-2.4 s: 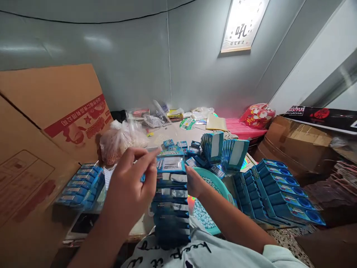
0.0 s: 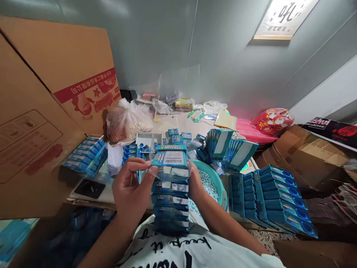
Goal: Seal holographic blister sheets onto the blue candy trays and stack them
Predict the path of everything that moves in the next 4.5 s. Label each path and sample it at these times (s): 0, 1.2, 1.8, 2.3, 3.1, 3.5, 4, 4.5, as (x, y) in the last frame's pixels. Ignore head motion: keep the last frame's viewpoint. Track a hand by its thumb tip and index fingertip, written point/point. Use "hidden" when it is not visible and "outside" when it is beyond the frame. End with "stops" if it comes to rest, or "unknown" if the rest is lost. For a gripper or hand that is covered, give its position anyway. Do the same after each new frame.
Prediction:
plastic-wrapped stack of blue candy trays: (171, 190) (124, 170) (127, 169) (126, 169) (125, 170) (127, 168) (125, 163) (123, 161)
left hand: (154, 168)/(149, 171) (117, 149)/(117, 152) (118, 161)/(119, 159) (116, 169)/(118, 164) unknown
right hand: (183, 160)/(172, 159) (135, 151)/(133, 151) (136, 161)/(133, 160) (136, 165)/(134, 167) (130, 196)/(129, 164) (134, 192)/(134, 167) (129, 184)/(131, 167) (124, 183)/(127, 157)

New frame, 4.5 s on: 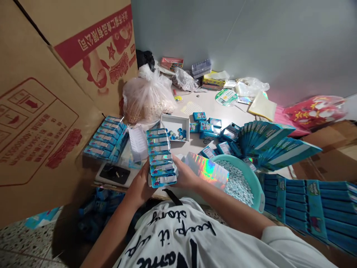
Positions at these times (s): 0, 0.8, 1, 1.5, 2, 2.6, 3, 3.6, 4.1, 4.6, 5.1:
plastic-wrapped stack of blue candy trays: (161, 158) (160, 158) (160, 158) (157, 156) (155, 153) (155, 150) (157, 153) (155, 151) (157, 157) (157, 152) (162, 154)
right hand: (166, 185)/(166, 153) (176, 167)/(174, 158) (171, 163)/(170, 159) (159, 165)/(158, 167) (157, 162)/(157, 167) (162, 168)/(156, 166) (166, 163)/(163, 161) (165, 163)/(164, 151) (170, 161)/(166, 159) (175, 168)/(172, 167) (175, 186)/(180, 157)

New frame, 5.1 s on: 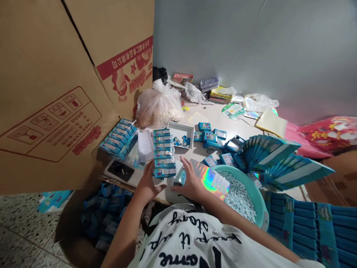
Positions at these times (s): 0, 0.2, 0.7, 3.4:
plastic-wrapped stack of blue candy trays: (164, 153) (163, 153) (163, 150) outside
left hand: (165, 182)/(155, 161) (161, 177)/(158, 163) (161, 173)/(158, 168) outside
right hand: (172, 184)/(179, 158) (171, 180)/(173, 154) (174, 169)/(171, 163) outside

